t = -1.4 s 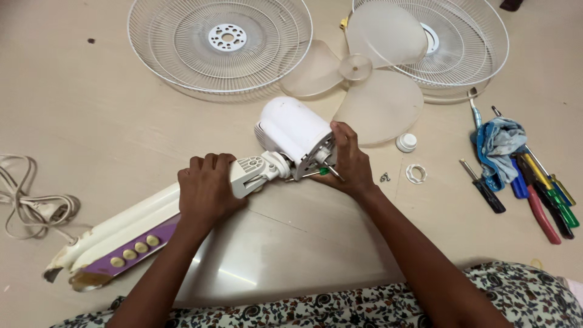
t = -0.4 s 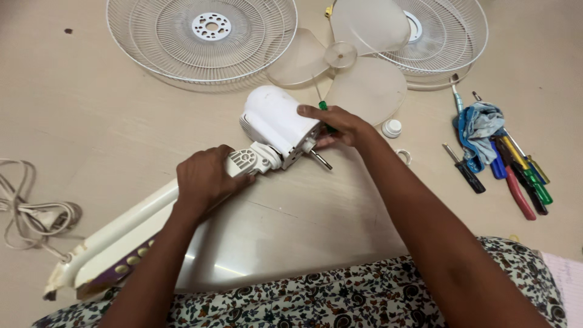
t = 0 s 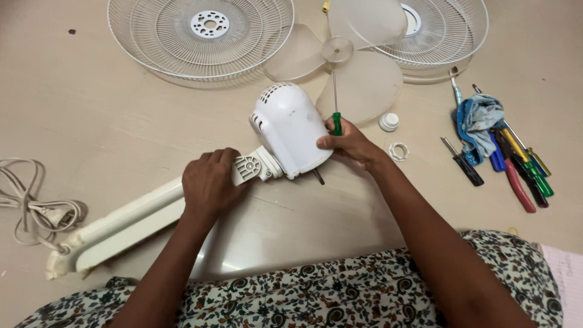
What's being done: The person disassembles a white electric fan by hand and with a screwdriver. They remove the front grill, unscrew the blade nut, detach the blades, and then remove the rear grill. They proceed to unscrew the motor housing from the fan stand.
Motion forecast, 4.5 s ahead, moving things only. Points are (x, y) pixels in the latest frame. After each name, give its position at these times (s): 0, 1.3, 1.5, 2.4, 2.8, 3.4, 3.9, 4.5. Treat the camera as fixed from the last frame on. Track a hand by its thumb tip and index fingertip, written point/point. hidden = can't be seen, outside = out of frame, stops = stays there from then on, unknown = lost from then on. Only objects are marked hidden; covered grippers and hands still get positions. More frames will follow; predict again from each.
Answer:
green-handled screwdriver: (336, 115) (302, 191) hidden hidden hidden hidden hidden hidden
right hand: (318, 141)/(325, 129) (296, 195)/(304, 190) (282, 182)/(297, 175) (284, 174)/(299, 179) (278, 173)/(282, 163) (285, 167)/(293, 159) (284, 162)/(292, 155) (293, 156)/(298, 153)

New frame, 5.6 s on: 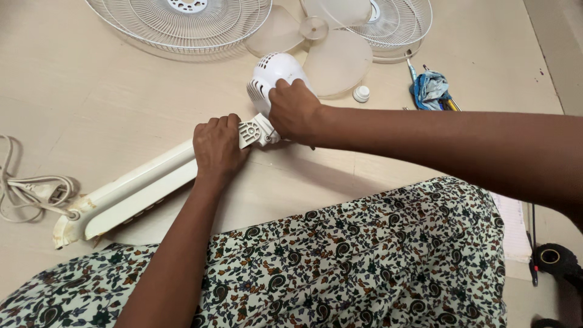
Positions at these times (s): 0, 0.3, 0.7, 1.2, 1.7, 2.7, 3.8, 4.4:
white fan stand with motor housing: (212, 152) (213, 153) (214, 153) (214, 152) (214, 151) (214, 152) (206, 137) (207, 139)
green-handled screwdriver: hidden hidden hidden hidden hidden (322, 126) (360, 150) (363, 146)
left hand: (249, 141)/(234, 128) (250, 141)/(235, 128) (252, 143)/(236, 129) (250, 143)/(236, 128) (251, 142)/(237, 127) (253, 141)/(236, 128) (247, 137)/(224, 113) (247, 137)/(222, 114)
right hand: (282, 125)/(287, 118) (273, 123)/(273, 116) (281, 119)/(284, 115) (279, 123)/(276, 115) (276, 122)/(276, 115) (318, 134)/(322, 129) (371, 156)/(354, 147) (375, 159)/(344, 146)

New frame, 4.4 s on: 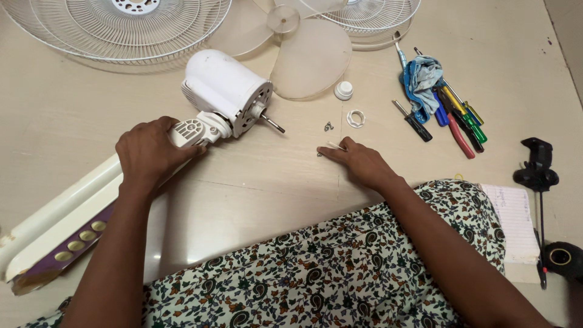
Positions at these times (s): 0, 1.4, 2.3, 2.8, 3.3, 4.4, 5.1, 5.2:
white fan stand with motor housing: (155, 159) (153, 157) (156, 154) (150, 164) (153, 166) (138, 155) (136, 166) (139, 162)
green-handled screwdriver: (339, 148) (334, 141) (346, 147) (365, 134) (311, 184) hidden (293, 17) outside
small metal screw: (319, 154) (329, 164) stops
left hand: (202, 152)/(173, 127) (202, 152)/(170, 126) (201, 153)/(174, 126) (180, 177)/(160, 123) (98, 242)/(50, 189) (52, 226)/(7, 192) (8, 231)/(17, 216) (11, 222)/(28, 214)
right hand: (354, 162)/(318, 150) (326, 167)/(331, 155) (334, 158)/(340, 148) (380, 127)/(372, 126) (303, 164)/(286, 154) (273, 123)/(283, 130) (244, 33)/(258, 31) (233, 20)/(246, 14)

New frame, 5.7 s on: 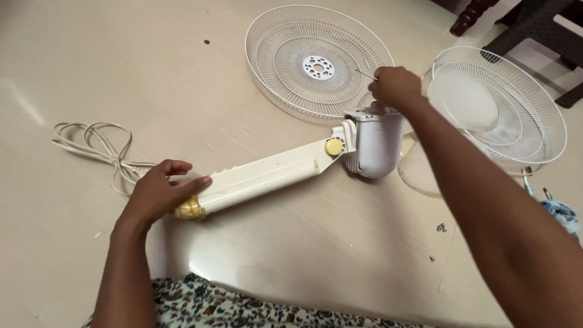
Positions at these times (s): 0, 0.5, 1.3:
white fan stand with motor housing: (287, 169) (279, 151) (280, 158)
green-handled screwdriver: (375, 78) (365, 80) (373, 95)
left hand: (210, 188)/(185, 169) (199, 176)/(160, 152) (180, 153)/(161, 164)
right hand: (371, 88)/(377, 85) (359, 86)/(366, 87) (350, 95)/(358, 93)

